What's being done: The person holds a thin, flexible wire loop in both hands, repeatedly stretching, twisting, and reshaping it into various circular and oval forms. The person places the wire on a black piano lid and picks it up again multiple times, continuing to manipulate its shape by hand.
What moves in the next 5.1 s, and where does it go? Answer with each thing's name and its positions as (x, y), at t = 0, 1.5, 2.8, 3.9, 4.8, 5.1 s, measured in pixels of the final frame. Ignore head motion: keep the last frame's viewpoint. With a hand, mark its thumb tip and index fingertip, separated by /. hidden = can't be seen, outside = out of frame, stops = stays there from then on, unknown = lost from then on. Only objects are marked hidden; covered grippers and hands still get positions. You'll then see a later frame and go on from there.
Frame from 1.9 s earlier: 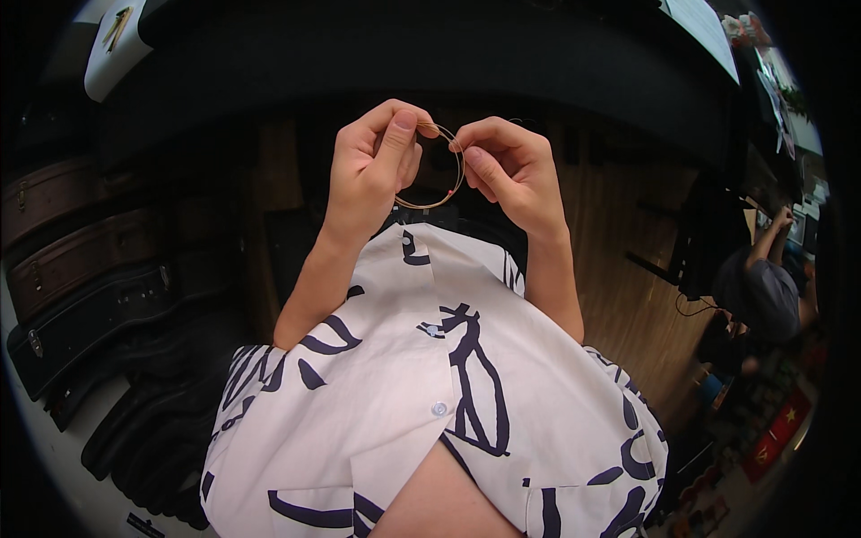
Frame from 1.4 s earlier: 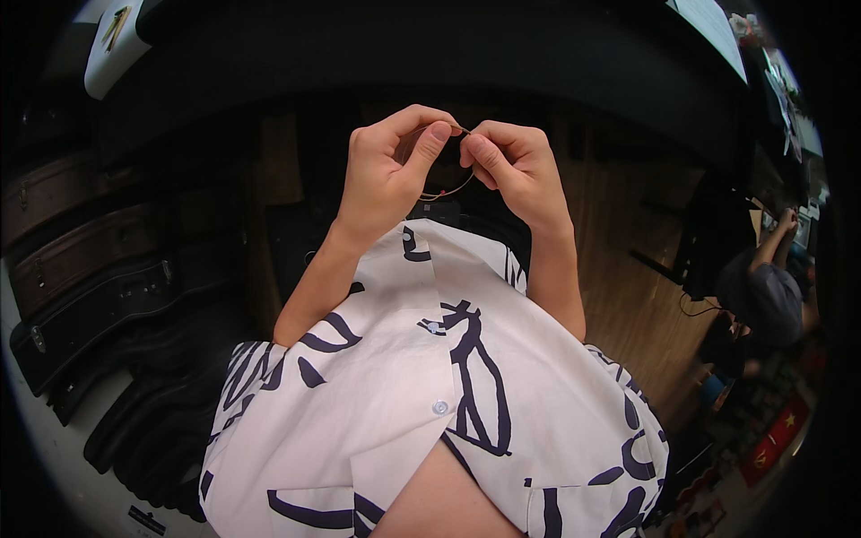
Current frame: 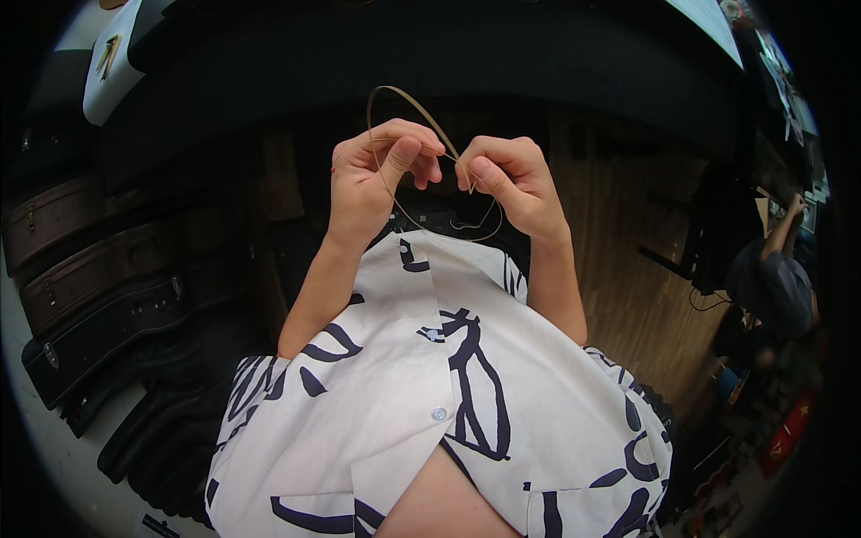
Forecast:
bronze guitar string: (441, 140) (292, 133) hidden hidden hidden hidden
left hand: (412, 141)/(436, 149) (268, 157)/(283, 154) (229, 120)/(235, 121) outside outside outside
right hand: (469, 163)/(466, 186) (522, 177)/(515, 206) unknown

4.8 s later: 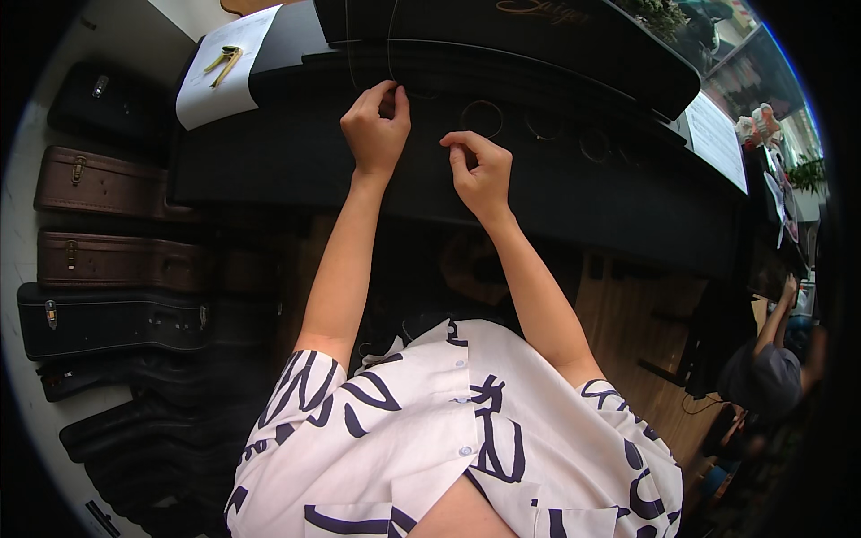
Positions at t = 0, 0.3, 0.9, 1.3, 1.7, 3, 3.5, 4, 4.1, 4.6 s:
copper-colored guitar string: (482, 118) (482, 118) (478, 125) (496, 136) (497, 140) (489, 150) stops
left hand: (399, 88)/(395, 85) (405, 89)/(397, 91) (414, 96)/(411, 95) (473, 126)/(479, 109) (476, 138)/(476, 123) (474, 134)/(476, 127) (473, 135)/(474, 129) (473, 135)/(473, 127) (473, 134)/(473, 127) (472, 136)/(474, 120)
right hand: (456, 143)/(446, 138) (473, 142)/(476, 136) (476, 139)/(477, 137) (510, 131)/(505, 134) (514, 133)/(510, 129) (505, 136)/(501, 128) (504, 138)/(496, 137) (502, 140)/(497, 120) stops

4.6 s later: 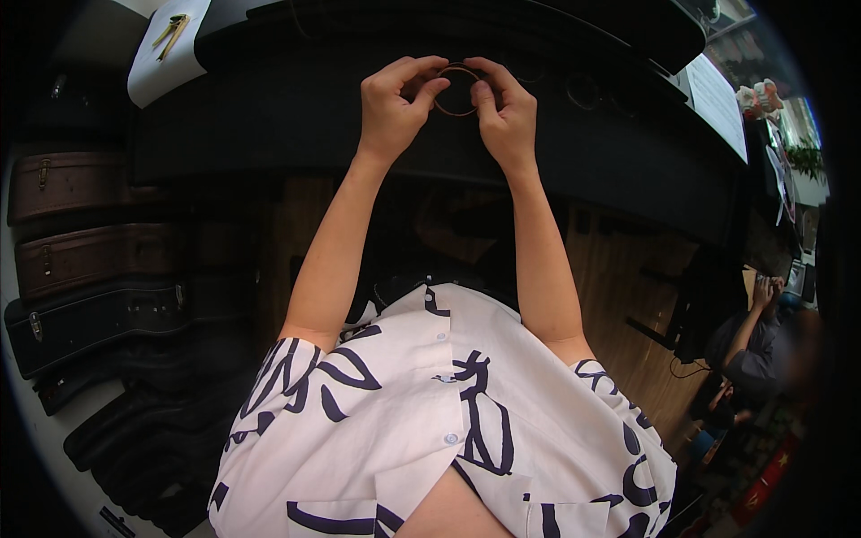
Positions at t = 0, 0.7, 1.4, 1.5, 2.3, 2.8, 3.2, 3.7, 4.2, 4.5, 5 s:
copper-colored guitar string: (457, 91) (458, 88) (460, 83) (460, 85) (455, 87) (456, 84) (461, 76) (464, 77) (468, 241) (519, 263) (519, 259)
left hand: (444, 79)/(446, 62) (443, 86)/(445, 56) (438, 78)/(436, 67) (439, 79)/(440, 73) (450, 95)/(452, 82) (440, 81)/(445, 79) (426, 78)/(435, 77) (410, 68)/(404, 45) (443, 266)/(443, 220) (496, 276)/(500, 269) (497, 268)/(499, 256)
right hand: (480, 83)/(469, 64) (481, 82)/(474, 73) (483, 80)/(478, 74) (483, 80)/(477, 73) (477, 86)/(461, 84) (480, 83)/(466, 75) (486, 80)/(478, 62) (493, 75)/(481, 72) (492, 218)/(480, 216) (528, 261)/(514, 255) (558, 271)/(551, 266)

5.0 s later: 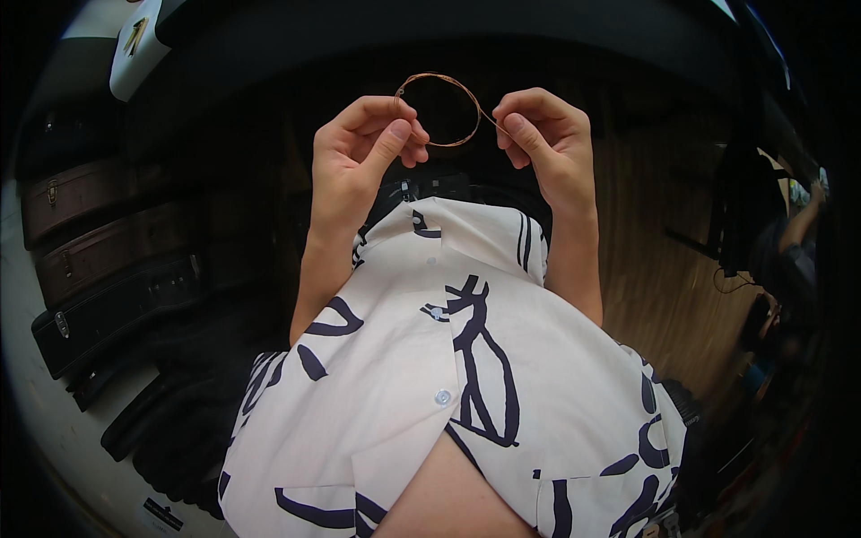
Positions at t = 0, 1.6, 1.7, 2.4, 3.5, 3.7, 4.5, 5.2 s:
copper-colored guitar string: (440, 110) (387, 70) (388, 70) (389, 77) (386, 115) (403, 130) (433, 78) (423, 102)
left hand: (410, 123)/(413, 112) (362, 92)/(354, 72) (362, 92)/(354, 72) (347, 90)/(342, 70) (354, 100)/(366, 85) (379, 113)/(396, 99) (365, 98)/(374, 90) (352, 87)/(360, 83)
right hand: (502, 117)/(492, 114) (430, 54)/(399, 77) (432, 54)/(401, 75) (459, 39)/(449, 50) (462, 118)/(454, 112) (437, 115)/(414, 113) (463, 69)/(459, 87) (459, 104)/(443, 104)

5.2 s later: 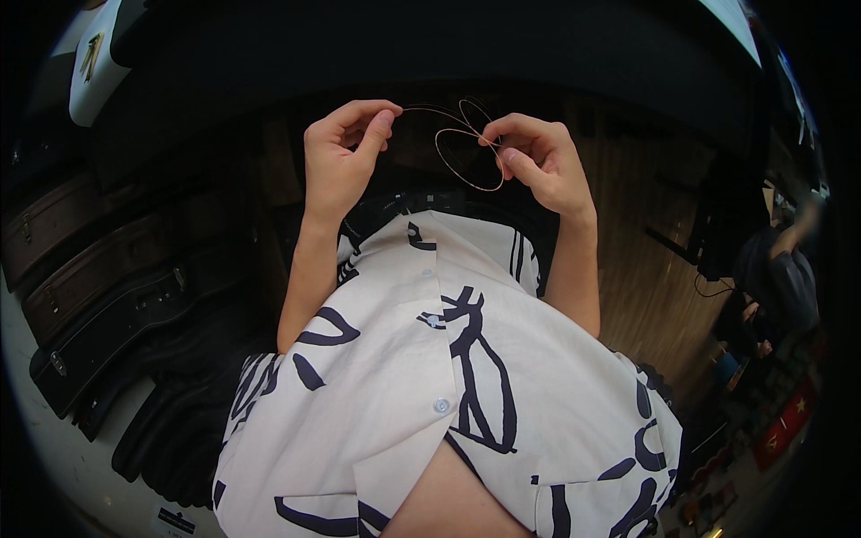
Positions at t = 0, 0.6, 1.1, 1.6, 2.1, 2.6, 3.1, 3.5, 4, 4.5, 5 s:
copper-colored guitar string: (468, 140) (457, 162) (442, 148) (445, 161) (451, 144) (466, 139) (472, 137) (465, 128) (465, 118) (443, 158) (449, 165)
left hand: (393, 114)/(399, 109) (454, 145)/(460, 147) (416, 131)/(427, 121) (361, 118)/(389, 106) (350, 121)/(361, 148) (365, 127)/(362, 171) (365, 117)/(363, 161) (397, 126)/(396, 161) (416, 133)/(407, 149) (426, 127)/(435, 138) (399, 126)/(415, 136)
right hand: (504, 147)/(487, 143) (465, 158)/(461, 162) (476, 156)/(473, 168) (491, 168)/(495, 184) (517, 132)/(519, 155) (525, 115)/(519, 133) (525, 112)/(513, 121) (515, 109)/(501, 123) (507, 109)/(495, 124) (468, 176)/(478, 188) (501, 177)/(515, 188)

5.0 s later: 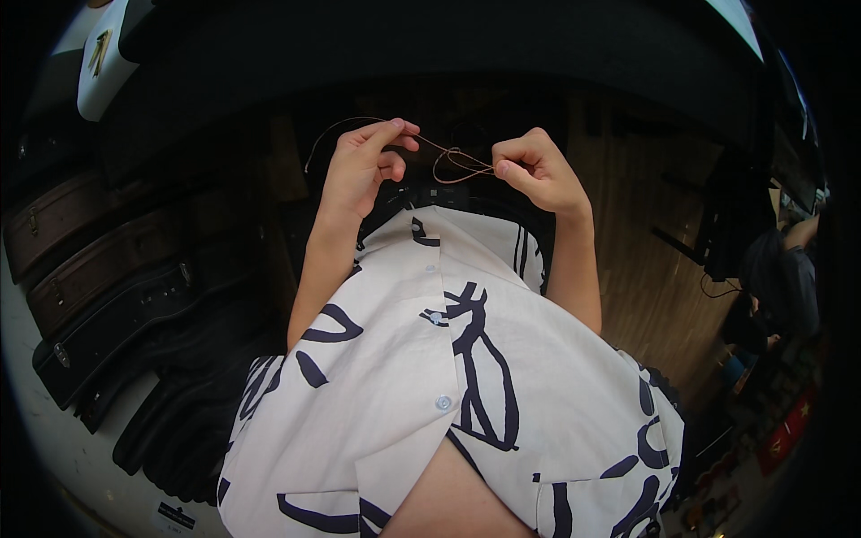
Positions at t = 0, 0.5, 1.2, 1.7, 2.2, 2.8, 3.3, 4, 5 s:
copper-colored guitar string: (448, 157) (452, 133) (448, 129) (382, 192) (390, 114) outside outside hidden outside
left hand: (399, 120)/(415, 130) (316, 105)/(331, 101) (224, 139)/(230, 149) (181, 171)/(190, 181) (172, 226)/(173, 226) (224, 210)/(260, 202) (259, 83)/(259, 76) outside outside
right hand: (499, 169)/(515, 181) (510, 149)/(525, 173) (534, 126)/(521, 134) (514, 168)/(509, 172) (747, 93)/(738, 90) unknown

